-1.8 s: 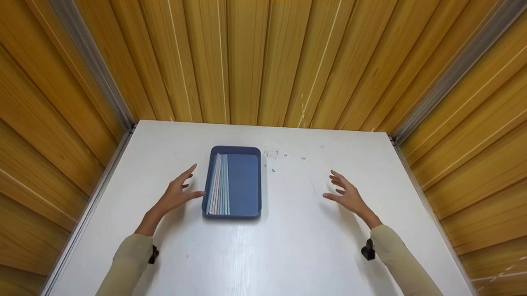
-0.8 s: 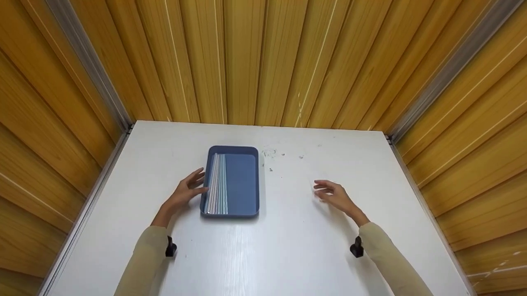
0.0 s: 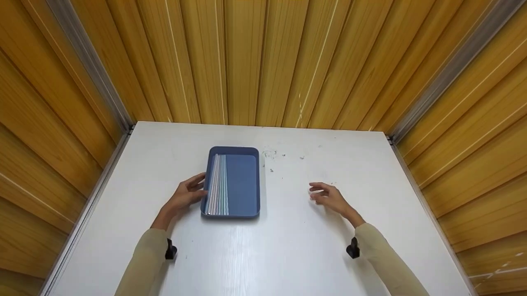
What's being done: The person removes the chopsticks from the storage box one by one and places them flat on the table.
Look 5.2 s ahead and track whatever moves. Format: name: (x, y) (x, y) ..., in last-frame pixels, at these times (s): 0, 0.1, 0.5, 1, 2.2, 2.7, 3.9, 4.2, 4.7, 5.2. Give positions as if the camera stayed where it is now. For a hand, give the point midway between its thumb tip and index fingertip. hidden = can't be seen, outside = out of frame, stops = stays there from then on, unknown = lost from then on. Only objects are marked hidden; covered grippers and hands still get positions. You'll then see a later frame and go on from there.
blue plastic tray: (232, 182) (232, 182) (236, 184) (243, 189) stops
light blue chopstick: (227, 185) (227, 185) (227, 185) (227, 185) (227, 185) (227, 185) (236, 193) (242, 194) (242, 194) (243, 188)
left hand: (211, 186) (212, 186) (214, 189) (220, 194) (222, 187) stops
right hand: (315, 193) (316, 193) (316, 193) (314, 190) (259, 175) (244, 183) (242, 191) (246, 194) (248, 194) (249, 188)

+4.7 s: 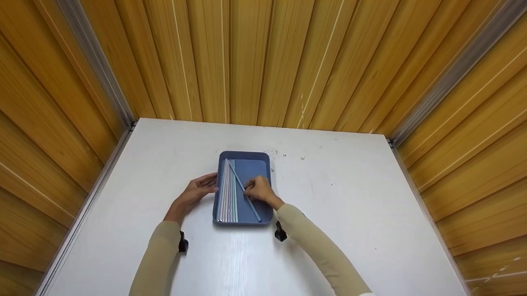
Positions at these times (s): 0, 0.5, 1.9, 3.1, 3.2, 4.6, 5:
light blue chopstick: (245, 192) (245, 185) (286, 184) (282, 192) stops
right hand: (248, 193) (250, 187) (292, 187) (287, 191) (287, 188) (242, 197) (241, 198)

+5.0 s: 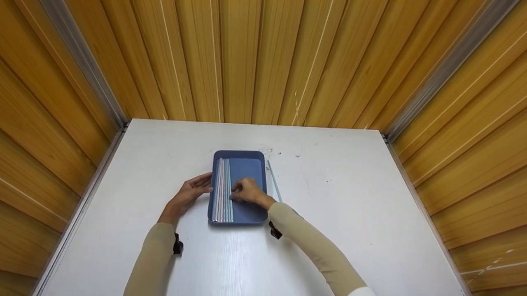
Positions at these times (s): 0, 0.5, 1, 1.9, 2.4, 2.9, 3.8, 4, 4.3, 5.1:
pale green chopstick: (231, 190) (232, 190) (236, 190) (237, 185) (243, 176) (262, 172) (287, 177) (287, 179) (289, 185) (288, 190)
right hand: (236, 197) (237, 197) (242, 197) (246, 191) (251, 182) (267, 176) (293, 182) (295, 185) (296, 189) (294, 195)

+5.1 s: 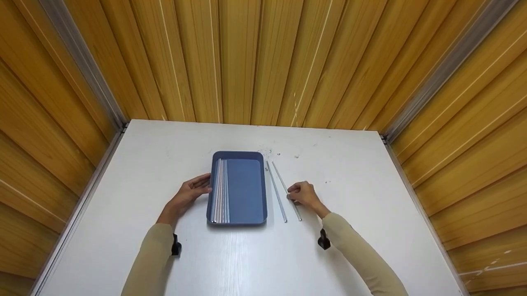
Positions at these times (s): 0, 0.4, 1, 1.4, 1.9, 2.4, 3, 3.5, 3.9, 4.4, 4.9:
light blue chopstick: (227, 192) (227, 192) (227, 192) (227, 192) (227, 191) (228, 191) (232, 190) (230, 190) (231, 189) (234, 187) (237, 183)
right hand: (293, 196) (280, 184) (243, 183) (232, 194) (232, 196) (234, 197) (236, 196) (235, 198) (238, 198) (240, 196) (246, 191)

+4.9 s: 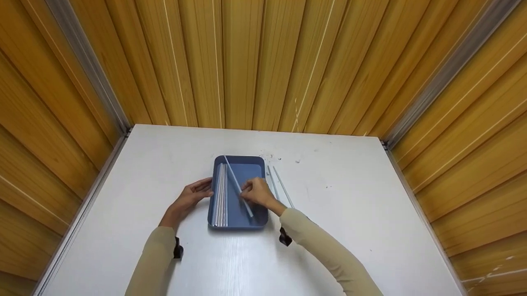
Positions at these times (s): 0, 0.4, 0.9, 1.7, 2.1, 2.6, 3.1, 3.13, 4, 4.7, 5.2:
light blue chopstick: (238, 187) (250, 182) (266, 180) (292, 185) (300, 190) (299, 195) stops
right hand: (247, 195) (257, 191) (273, 191) (301, 195) (309, 201) (306, 204) (305, 204) (305, 203) (297, 192) (258, 186) (236, 199)

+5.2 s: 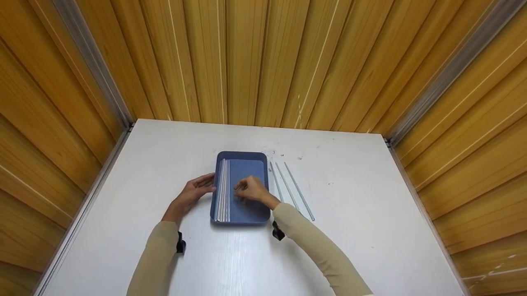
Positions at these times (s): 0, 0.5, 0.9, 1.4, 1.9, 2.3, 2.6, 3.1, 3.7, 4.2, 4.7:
light blue chopstick: (229, 191) (229, 191) (230, 191) (230, 191) (232, 189) (233, 190) (234, 191) (234, 189) (242, 182) (266, 176) (289, 177)
right hand: (239, 195) (235, 198) (235, 200) (236, 198) (237, 200) (238, 198) (239, 199) (243, 198) (250, 192) (274, 186) (296, 188)

